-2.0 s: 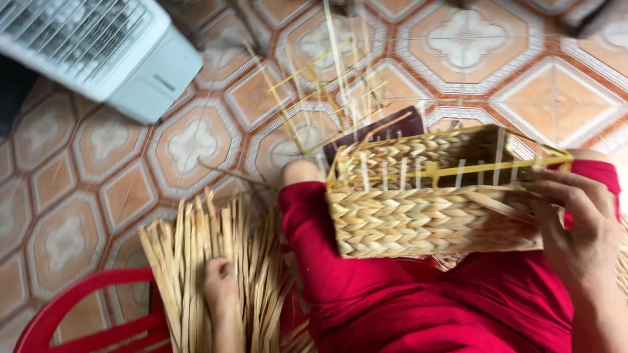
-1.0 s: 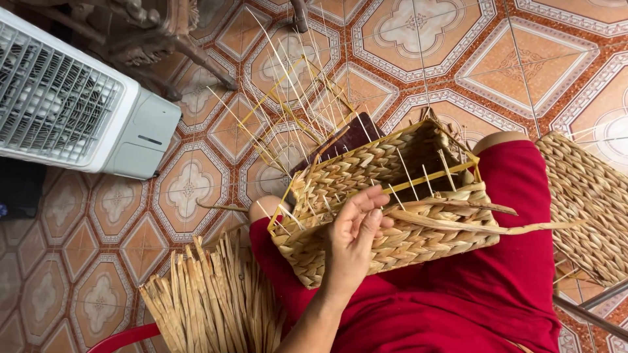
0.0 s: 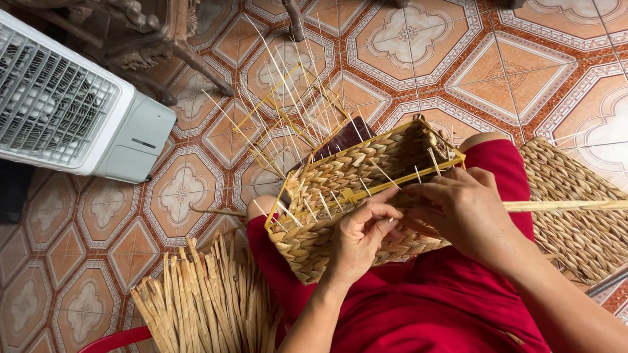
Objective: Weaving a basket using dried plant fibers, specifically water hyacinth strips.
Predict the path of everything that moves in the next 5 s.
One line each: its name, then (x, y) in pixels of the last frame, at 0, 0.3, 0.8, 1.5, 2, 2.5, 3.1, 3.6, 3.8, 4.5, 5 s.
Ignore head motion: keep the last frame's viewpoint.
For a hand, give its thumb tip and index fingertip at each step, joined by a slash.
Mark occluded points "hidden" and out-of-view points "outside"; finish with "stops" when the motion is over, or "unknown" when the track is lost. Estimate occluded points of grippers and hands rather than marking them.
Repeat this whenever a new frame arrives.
dried water hyacinth strip: (540, 206) (542, 195) (548, 195) (555, 227) (563, 277) (458, 233) (566, 244) (478, 94) (504, 110) (568, 146) (530, 199)
left hand: (393, 218)/(396, 215) (395, 225)/(399, 221) (393, 199)/(394, 198) (403, 206)/(398, 206) (407, 200)/(408, 201) (399, 201)/(399, 197) (415, 200)/(417, 195) (409, 195)/(404, 190) (409, 201)/(403, 199) (431, 204)/(432, 194) (417, 209)/(412, 183)
right hand: (412, 219)/(408, 190) (409, 220)/(408, 194) (426, 241)/(430, 210) (420, 201)/(432, 153) (421, 221)/(415, 197) (465, 200)/(458, 174) (439, 214)/(445, 201) (429, 210)/(425, 180) (434, 205)/(437, 184) (455, 205)/(474, 183) (447, 226)/(454, 202)

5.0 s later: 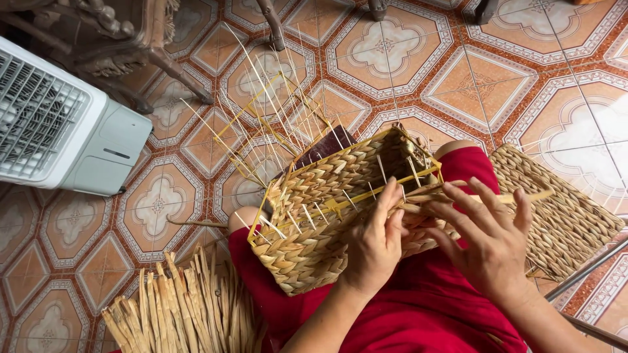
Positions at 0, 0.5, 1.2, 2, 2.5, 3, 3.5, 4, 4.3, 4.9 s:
dried water hyacinth strip: (505, 198) (532, 218) (486, 190) (472, 251) (531, 211) (501, 158) (442, 108) (403, 101) (389, 104) (390, 176)
left hand: (400, 210)/(395, 185) (413, 194)/(409, 195) (410, 195)/(409, 193) (385, 195)/(390, 181) (442, 210)/(424, 172) (431, 207)/(419, 190) (441, 209)/(428, 200) (433, 188)/(427, 198) (399, 197)/(407, 190) (265, 248)/(245, 230)
right hand: (429, 227)/(435, 203) (431, 214)/(424, 207) (444, 189)/(438, 182) (464, 194)/(470, 170) (466, 208)/(464, 189) (453, 188)/(457, 180) (437, 207)/(435, 184) (442, 181)/(441, 176) (454, 173)/(455, 167) (477, 161)/(455, 162)

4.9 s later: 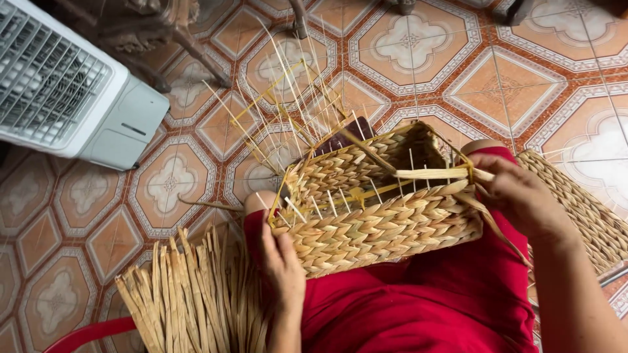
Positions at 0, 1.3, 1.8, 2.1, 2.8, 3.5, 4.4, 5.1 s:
woven rectangular basket: (378, 201) (373, 203) (373, 206) (375, 204) (347, 207) (398, 228) (370, 261) (360, 264)
dried water hyacinth strip: (407, 174) (501, 173) (545, 159) (503, 171) (462, 137) (358, 305) (377, 324) (376, 346)
left hand: (279, 234)/(261, 214) (453, 211)/(463, 190) (443, 203)/(456, 184) (453, 198)/(460, 169) (440, 155)/(441, 157) (292, 240)/(299, 226) (301, 263)/(302, 258) (312, 252)/(306, 252)
right hand: (500, 164)/(476, 164) (590, 169)/(572, 158) (594, 152)/(576, 154) (490, 233)/(485, 227) (483, 189)/(482, 177) (498, 225)/(481, 198) (336, 262)/(328, 248) (316, 307)/(309, 294)

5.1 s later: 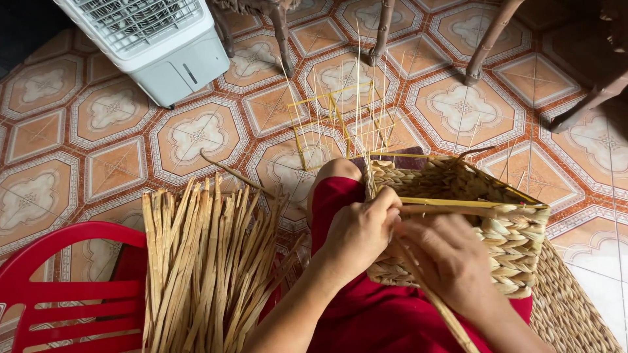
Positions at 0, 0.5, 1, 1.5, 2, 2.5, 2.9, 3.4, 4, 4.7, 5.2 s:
woven rectangular basket: (453, 226) (459, 224) (455, 227) (456, 223) (466, 222) (459, 222) (464, 222) stops
dried water hyacinth strip: (437, 302) (451, 289) (508, 256) (433, 211) (376, 246) (429, 191) (430, 193) (450, 202) (450, 221) (453, 233) (356, 200)
left hand: (397, 209)/(393, 207) (395, 201)/(397, 205) (409, 227)/(404, 219) (416, 240)/(400, 224) (422, 214)/(422, 204) (406, 217)/(406, 212) (408, 210)/(407, 209) (410, 209)/(410, 206) (443, 222)/(433, 211) (449, 243)/(438, 205) (379, 195)/(402, 206)
right hand: (399, 250)/(400, 236) (449, 238)/(460, 222) (456, 261)/(449, 239) (416, 221)/(413, 198) (425, 206)/(412, 210) (449, 176)/(438, 175) (447, 192)/(442, 198) (440, 194)/(426, 193) (462, 227)/(438, 205) (493, 302)/(461, 263) (429, 242)/(430, 215)

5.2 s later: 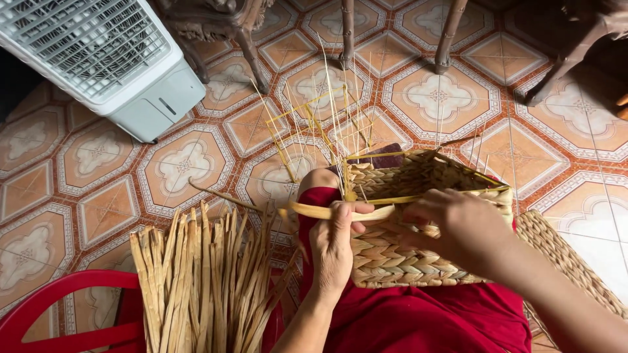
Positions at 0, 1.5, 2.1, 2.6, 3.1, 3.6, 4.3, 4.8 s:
dried water hyacinth strip: (324, 213) (451, 277) (432, 286) (418, 294) (326, 294) (324, 279) (286, 244) (300, 267)
left hand: (341, 206)/(368, 212) (381, 224)/(377, 215) (383, 219)/(380, 220) (394, 235)/(383, 242) (380, 254)/(376, 243) (368, 252)/(370, 236) (363, 239)/(353, 215) (380, 271)/(373, 230)
right hand: (401, 243)/(400, 215) (395, 226)/(390, 228) (393, 233)/(381, 224) (413, 249)/(407, 220) (394, 239)/(393, 224) (393, 228)/(393, 218) (392, 235)/(383, 221) (389, 229)/(386, 217)

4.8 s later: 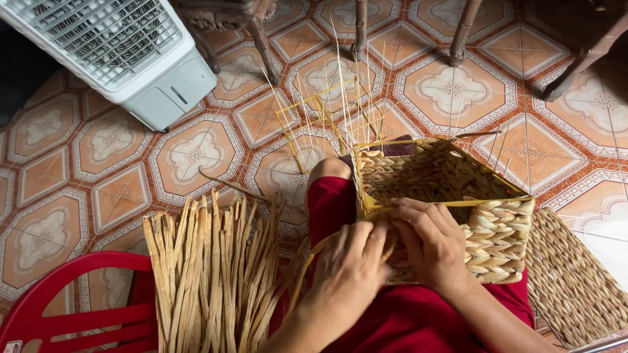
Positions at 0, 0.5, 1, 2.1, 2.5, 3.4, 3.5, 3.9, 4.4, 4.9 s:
woven rectangular basket: (444, 212) (446, 217) (442, 215) (448, 214) (443, 213) (444, 216) (427, 214) (413, 207) (433, 213) (456, 216)
dried water hyacinth strip: (309, 257) (318, 255) (333, 282) (335, 281) (342, 281) (354, 278) (350, 281) (353, 283) (345, 281) (361, 269)
dried water hyacinth strip: hidden hidden hidden hidden hidden hidden hidden hidden (215, 295) (360, 294)
left hand: (389, 263)/(383, 222) (305, 212)/(330, 211) (357, 219)/(363, 213) (371, 221)/(376, 209) (357, 210)/(365, 209) (351, 210)/(350, 197) (369, 219)/(367, 206) (257, 235)/(252, 231) (202, 267)/(206, 267) (345, 308)/(356, 314)
right hand: (399, 222)/(396, 210) (386, 230)/(387, 215) (392, 232)/(381, 208) (384, 247)/(380, 213) (397, 255)/(385, 227) (407, 258)/(392, 252) (410, 254)/(394, 250) (423, 248)/(403, 248) (417, 254)/(402, 248) (401, 289)/(380, 262)

